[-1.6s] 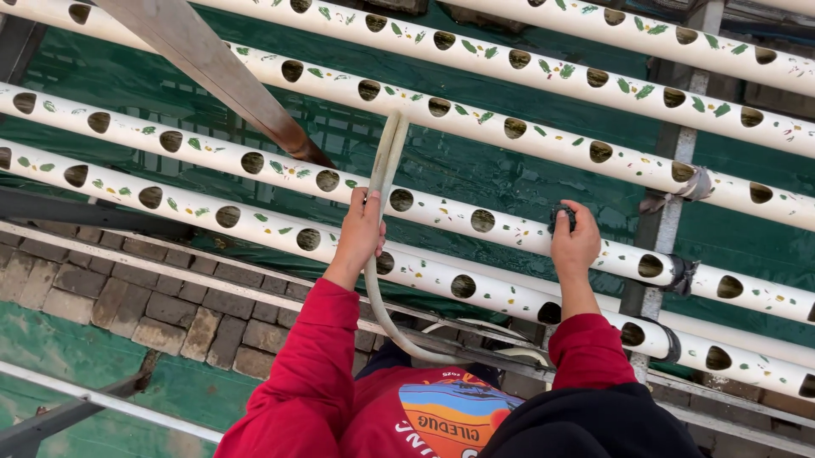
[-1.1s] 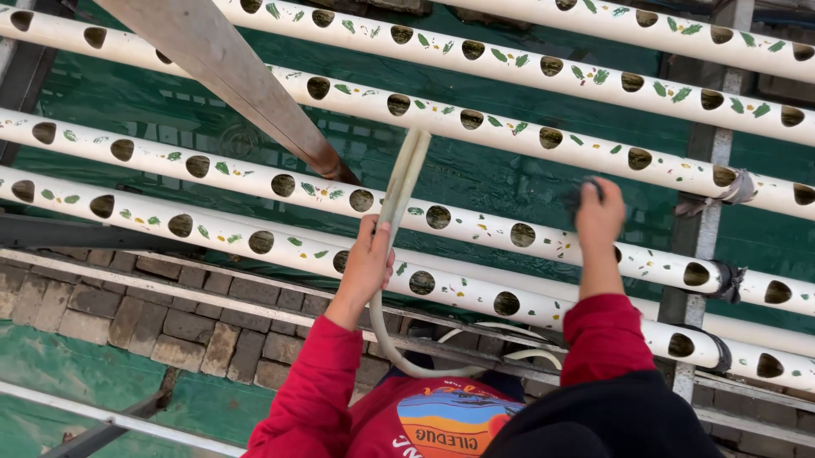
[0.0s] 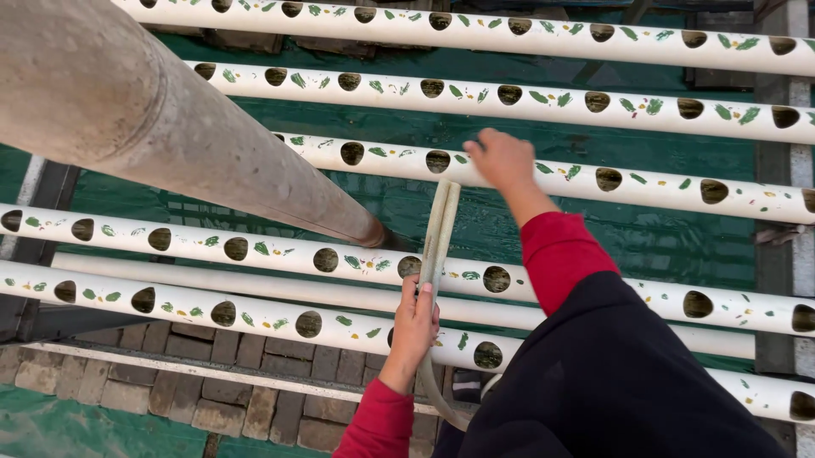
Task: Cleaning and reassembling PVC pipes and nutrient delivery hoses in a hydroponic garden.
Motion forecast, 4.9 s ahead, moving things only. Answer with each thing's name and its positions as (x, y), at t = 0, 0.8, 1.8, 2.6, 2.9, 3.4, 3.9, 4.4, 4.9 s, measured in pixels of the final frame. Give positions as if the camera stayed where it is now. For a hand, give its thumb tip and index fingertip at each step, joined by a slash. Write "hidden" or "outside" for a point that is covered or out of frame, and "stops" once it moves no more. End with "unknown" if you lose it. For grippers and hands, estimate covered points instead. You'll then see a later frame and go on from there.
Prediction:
translucent white water hose: (427, 282) (420, 278) (416, 272) (414, 266) (409, 275) (462, 274) (507, 280) (544, 278) (565, 284)
dark green scouring pad: (478, 145) hidden (437, 130) (512, 129) (502, 135) (483, 145) (539, 144) (540, 163) (656, 187)
left hand: (428, 286)/(432, 281) (421, 285)/(423, 277) (416, 281)/(414, 264) (415, 274)/(414, 262) (413, 282)/(412, 269) (465, 282)/(461, 265) (511, 287)/(506, 268) (551, 281)/(543, 266) (572, 287)/(563, 274)
right hand: (467, 146)/(482, 147) (511, 154)/(519, 163) (429, 149)/(438, 138) (511, 130)/(520, 134) (525, 148)/(525, 157) (491, 161)/(492, 147) (531, 140)/(531, 147) (557, 174)/(554, 159) (659, 190)/(666, 177)

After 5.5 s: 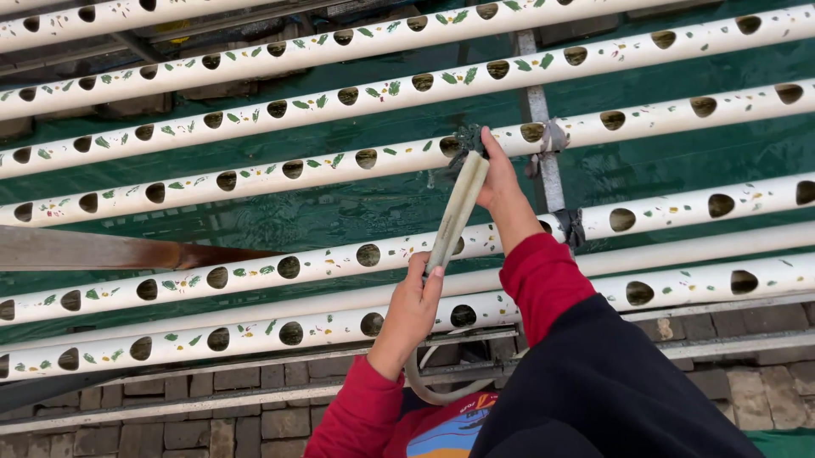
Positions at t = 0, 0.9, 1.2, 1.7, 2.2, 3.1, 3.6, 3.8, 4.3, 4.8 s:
translucent white water hose: (436, 265) (439, 260) (437, 262) (423, 277) (410, 262) (365, 227) (345, 231) (344, 239) (387, 255) (421, 256)
dark green scouring pad: (469, 140) (481, 151) (490, 148) (542, 220) (593, 299) (663, 353) (688, 453) outside (694, 456) outside
left hand: (437, 269)/(434, 258) (442, 267)/(438, 257) (442, 267)/(438, 257) (427, 279)/(423, 269) (415, 262)/(414, 259) (368, 213)/(369, 212) (332, 220)/(344, 224) (330, 221)/(351, 231) (373, 235)/(397, 257) (406, 241)/(419, 220)
right hand: (485, 132)/(466, 139) (492, 131)/(483, 143) (502, 123)/(497, 136) (567, 196)/(547, 203) (631, 293)/(601, 284) (709, 351)/(675, 336) outside/(702, 437) outside outside/(712, 441) outside

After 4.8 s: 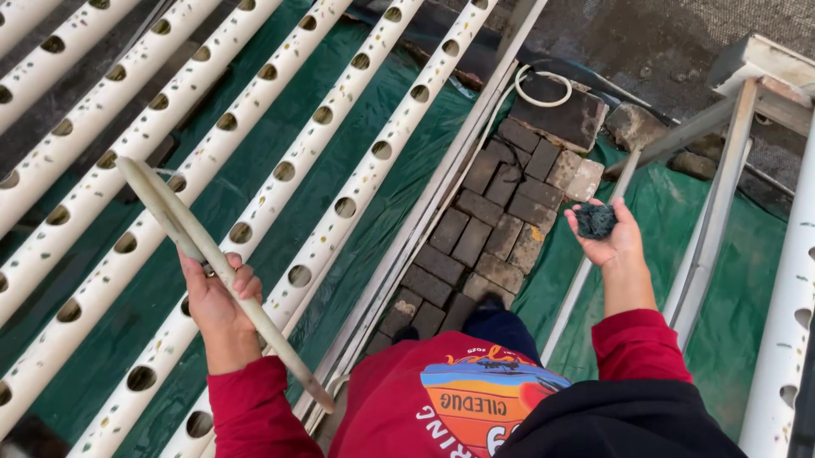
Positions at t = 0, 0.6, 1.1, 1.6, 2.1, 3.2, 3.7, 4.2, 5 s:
translucent white water hose: (214, 262) (241, 204) (398, 124) (588, 82) (667, 79) (680, 99) (699, 114) (691, 110) (698, 113)
dark green scouring pad: (595, 221) (656, 189) (717, 144) (766, 94) (725, 34) (696, 30) hidden hidden hidden
left hand: (181, 260)/(181, 236) (206, 192)/(212, 177) (385, 109)/(378, 96) (594, 58)/(581, 49) (676, 65)/(657, 64) (690, 92)/(671, 96) (707, 108)/(688, 109) stops
right hand: (621, 196)/(593, 201) (688, 166)/(656, 170) (750, 119)/(716, 127) (804, 61)/(768, 71) (735, 18)/(723, 9) (709, 34)/(683, 20) (636, 75)/(628, 70) (642, 72)/(636, 69) (654, 64)/(645, 58)

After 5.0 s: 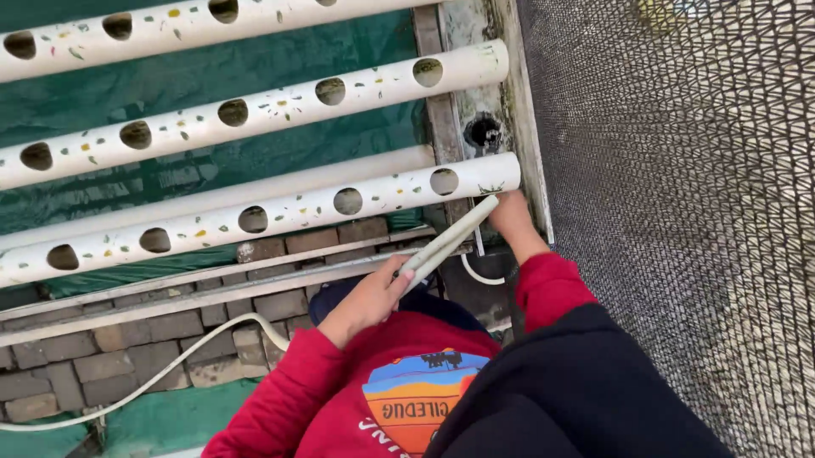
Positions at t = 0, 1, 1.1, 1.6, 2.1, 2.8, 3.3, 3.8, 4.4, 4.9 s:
right hand: (493, 199)/(493, 187) (498, 201)/(499, 196) (496, 194)/(499, 187) (480, 183)/(476, 177) (486, 180)/(485, 168) (495, 185)/(495, 175) (487, 194)/(487, 185) (499, 174)/(504, 159) (498, 186)/(503, 183) (482, 186)/(487, 185)

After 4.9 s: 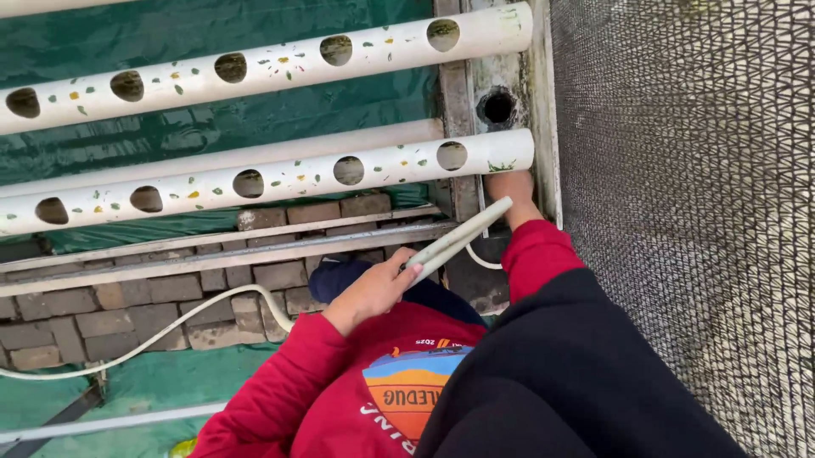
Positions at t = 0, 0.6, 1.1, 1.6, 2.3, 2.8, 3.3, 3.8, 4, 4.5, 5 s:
translucent white water hose: (416, 265) (415, 261) (413, 261) (416, 263) (418, 265) (414, 267) (414, 263) (389, 238) (390, 242) (394, 234) (396, 228)
dark green scouring pad: hidden hidden (510, 130) (507, 129) hidden hidden hidden (488, 146) (490, 119) (509, 129) (521, 154)
left hand: (420, 268)/(420, 262) (416, 264)/(414, 257) (414, 264)/(411, 255) (417, 266)/(416, 257) (418, 266)/(416, 258) (418, 266)/(416, 256) (417, 268)/(414, 260) (391, 241)/(391, 231) (391, 245)/(391, 238) (396, 235)/(395, 226) (400, 231)/(401, 225)
right hand: (489, 176)/(495, 176) (479, 193)/(483, 184) (496, 164)/(500, 163) (500, 144)/(516, 133) (502, 185)/(507, 177) (486, 193)/(486, 183) (488, 213)/(489, 202) (482, 163)/(484, 148) (481, 121)/(486, 115) (524, 131)/(522, 123) (513, 143)/(522, 132)

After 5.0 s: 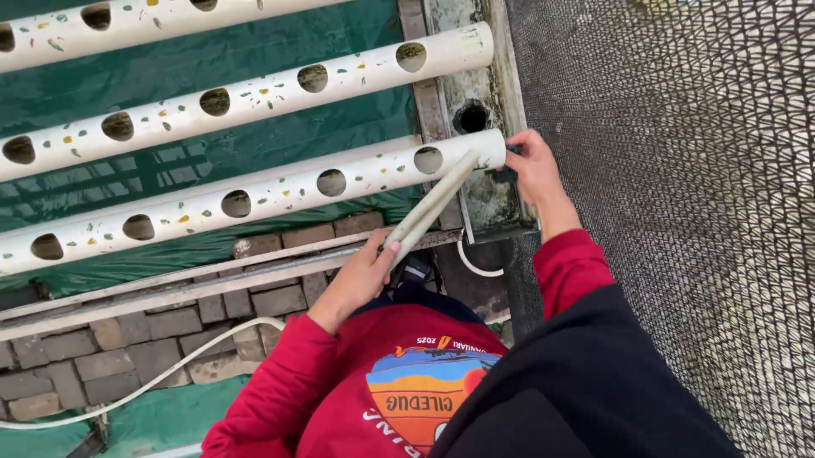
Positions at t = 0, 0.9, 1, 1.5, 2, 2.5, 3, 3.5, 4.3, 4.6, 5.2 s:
translucent white water hose: (393, 243) (402, 209) (400, 209) (400, 207) (399, 207) (398, 205) (398, 205) (402, 204) (393, 142) stops
dark green scouring pad: (509, 163) (507, 153) (508, 155) (509, 152) (510, 146) (510, 157) (500, 157) (533, 147) (492, 100) (492, 89) (503, 53)
left hand: (398, 246)/(399, 240) (407, 213)/(403, 194) (404, 210)/(399, 194) (404, 209)/(399, 199) (403, 210)/(400, 200) (402, 207)/(397, 197) (402, 207)/(397, 197) (403, 205)/(397, 196) (393, 140)/(386, 141) stops
right hand: (500, 153)/(508, 143) (483, 158)/(493, 148) (482, 159)/(495, 149) (490, 157)/(506, 145) (502, 157)/(515, 148) (488, 163)/(494, 156) (494, 161)/(487, 161) (540, 140)/(538, 139) (483, 48)/(476, 53) (481, 49)/(476, 50) (496, 45)/(490, 45)

